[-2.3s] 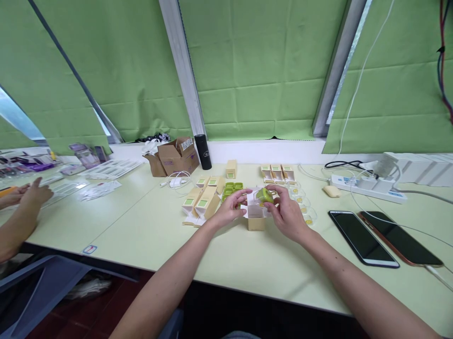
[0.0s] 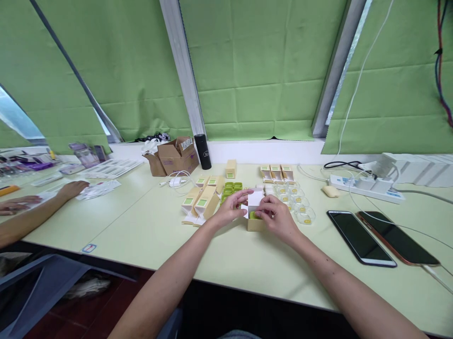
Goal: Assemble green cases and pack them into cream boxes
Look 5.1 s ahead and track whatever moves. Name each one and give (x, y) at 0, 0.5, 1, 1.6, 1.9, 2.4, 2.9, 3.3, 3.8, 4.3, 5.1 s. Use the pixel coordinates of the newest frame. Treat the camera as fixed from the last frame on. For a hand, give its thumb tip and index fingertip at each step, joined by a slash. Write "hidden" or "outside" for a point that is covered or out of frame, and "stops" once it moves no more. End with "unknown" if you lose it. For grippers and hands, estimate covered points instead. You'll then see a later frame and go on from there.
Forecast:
left hand: (251, 213)/(254, 192) (247, 210)/(254, 193) (246, 210)/(253, 193) (255, 208)/(251, 196) (257, 210)/(251, 197) (255, 211)/(252, 196) (254, 211)/(252, 196) (254, 210)/(247, 196) (256, 210)/(251, 207) (255, 210)/(251, 209) (254, 206)/(257, 202)
right hand: (257, 211)/(254, 215) (268, 204)/(264, 204) (272, 205)/(268, 200) (268, 206)/(270, 201) (266, 206)/(269, 203) (261, 207)/(267, 205) (259, 209)/(265, 203) (258, 210)/(263, 203) (260, 211)/(262, 203) (265, 210)/(262, 207) (264, 215)/(261, 212)

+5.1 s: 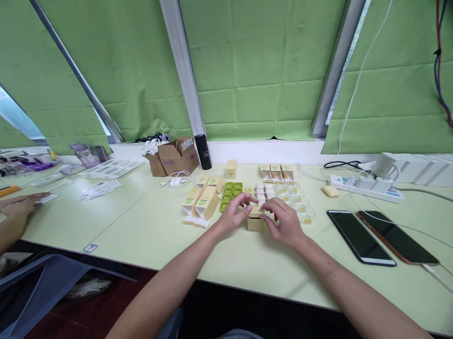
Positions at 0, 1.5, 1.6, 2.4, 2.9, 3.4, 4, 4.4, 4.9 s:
cream cardboard box: (256, 220) (255, 218) (255, 218) (258, 217) (258, 215) (260, 215) (242, 171) (244, 173) hidden
left hand: (254, 206)/(257, 202) (255, 215)/(261, 204) (256, 214)/(260, 204) (246, 204)/(248, 198) (244, 201)/(246, 197) (258, 222)/(269, 206) (240, 172)/(246, 162) (241, 176)/(246, 169) (248, 187)/(249, 177)
right hand: (264, 214)/(261, 212) (266, 220)/(265, 225) (267, 221)/(264, 223) (272, 216)/(265, 208) (277, 213)/(270, 205) (277, 213)/(270, 203) (273, 214)/(265, 203) stops

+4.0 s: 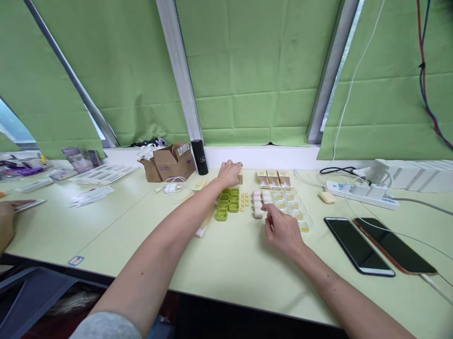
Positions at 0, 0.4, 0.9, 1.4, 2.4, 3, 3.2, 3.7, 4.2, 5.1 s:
green case shell: (222, 215) (222, 215) (222, 215) (222, 215) (222, 215) (222, 215) (222, 215) (223, 216) (235, 218) (257, 214)
left hand: (236, 178)/(242, 168) (238, 182)/(243, 175) (245, 193)/(246, 182) (247, 187)/(245, 172) (250, 181)/(245, 168) (221, 187)/(224, 186) (220, 206)/(223, 204) (217, 219)/(218, 220) (226, 222)/(228, 225) (251, 221)/(255, 207)
right hand: (270, 222)/(262, 211) (269, 224)/(260, 214) (268, 223)/(260, 213) (268, 224)/(259, 214) (266, 225)/(257, 215) (259, 228)/(255, 229) (260, 228)/(256, 230) (258, 231)/(255, 226) (259, 230)/(256, 226) (260, 220)/(262, 206)

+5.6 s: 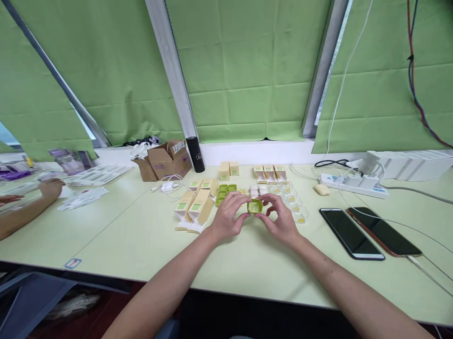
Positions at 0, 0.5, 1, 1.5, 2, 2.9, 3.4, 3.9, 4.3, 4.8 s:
green case shell: (255, 206) (254, 205) (254, 206) (255, 204) (257, 205) (233, 192) (235, 191) (235, 192) (237, 194) (244, 200)
small yellow plug: hidden hidden hidden hidden hidden hidden hidden hidden (248, 202) (261, 199)
left hand: (249, 213)/(253, 202) (252, 209)/(251, 200) (250, 205)/(249, 206) (247, 206)/(249, 208) (248, 210)/(250, 199) (237, 199)/(232, 185) (238, 199)/(233, 185) (238, 199)/(233, 186) (240, 202)/(236, 187) (246, 208)/(245, 192)
right hand: (258, 212)/(261, 198) (259, 215)/(260, 196) (257, 215)/(255, 199) (257, 211)/(256, 198) (257, 210)/(257, 200) (251, 218)/(243, 214) (246, 212)/(242, 213) (250, 215)/(245, 220) (254, 205)/(249, 205) (263, 192)/(265, 200)

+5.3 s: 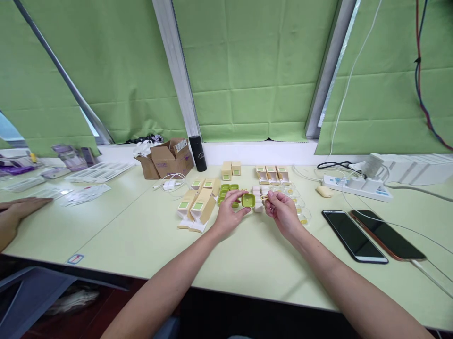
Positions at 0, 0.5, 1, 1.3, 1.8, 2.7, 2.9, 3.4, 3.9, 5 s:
small yellow plug: (264, 199) (262, 196) (256, 202) (254, 204) hidden hidden (250, 202) stops
left hand: (250, 209)/(248, 193) (249, 208)/(248, 192) (250, 209)/(250, 193) (252, 212)/(254, 196) (254, 213)/(257, 198) (253, 213)/(257, 198) (249, 209)/(252, 194) (251, 208)/(250, 190) (250, 205)/(249, 204) (250, 203)/(247, 205)
right hand: (268, 191)/(270, 201) (263, 197)/(264, 194) (259, 204)/(258, 201) (260, 208)/(252, 205) (261, 206)/(256, 207) (261, 209)/(253, 208) (262, 211)/(252, 202) (262, 210)/(253, 194) (259, 209)/(256, 197) (255, 209)/(253, 197)

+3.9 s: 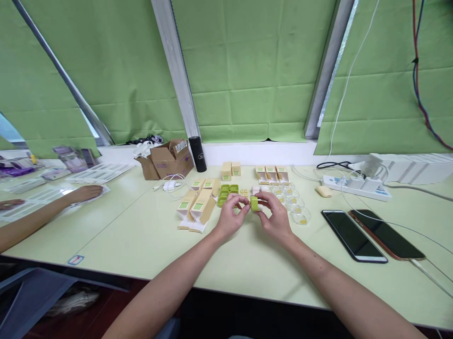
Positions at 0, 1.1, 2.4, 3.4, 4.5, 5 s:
left hand: (250, 205)/(249, 204) (250, 204)/(247, 206) (251, 203)/(247, 205) (239, 195)/(237, 196) (253, 209)/(251, 195) (253, 209)/(252, 195)
right hand: (259, 209)/(255, 197) (255, 209)/(253, 198) (255, 209)/(254, 197) (257, 207)/(256, 193) (258, 209)/(249, 202) (257, 209)/(247, 202)

